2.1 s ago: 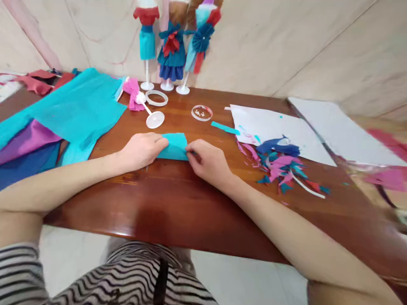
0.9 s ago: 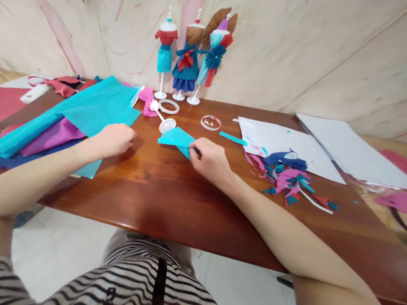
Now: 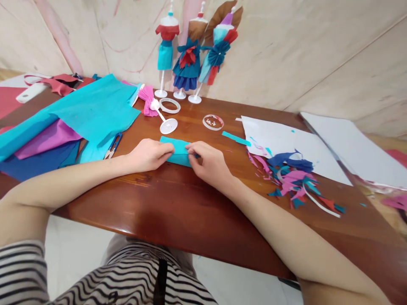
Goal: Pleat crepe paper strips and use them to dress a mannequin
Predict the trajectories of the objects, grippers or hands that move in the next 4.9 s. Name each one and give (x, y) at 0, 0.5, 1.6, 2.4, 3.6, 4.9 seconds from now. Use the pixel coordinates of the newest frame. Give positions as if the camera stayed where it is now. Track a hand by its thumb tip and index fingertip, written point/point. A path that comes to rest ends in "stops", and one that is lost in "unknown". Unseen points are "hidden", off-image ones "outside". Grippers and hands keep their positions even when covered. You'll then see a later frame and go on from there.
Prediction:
small turquoise crepe paper piece: (178, 152) (177, 154) (175, 159) (174, 158) (173, 158) (171, 160)
left hand: (168, 152)/(167, 157) (167, 150)/(165, 154) (159, 171)/(158, 174) (156, 164)/(154, 170) (153, 167)/(143, 169) (152, 173)/(146, 176)
right hand: (191, 153)/(186, 157) (190, 155)/(189, 161) (187, 176)/(190, 182) (191, 175)/(186, 179) (187, 177)/(185, 180) (185, 177)/(184, 180)

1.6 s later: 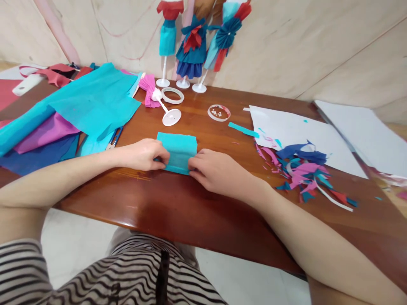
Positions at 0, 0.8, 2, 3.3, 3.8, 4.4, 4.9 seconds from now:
left hand: (162, 165)/(161, 168) (159, 158)/(156, 164) (156, 161)/(146, 163) (155, 167)/(148, 170) (164, 168)/(154, 170) (164, 158)/(158, 165) (159, 167)/(154, 167)

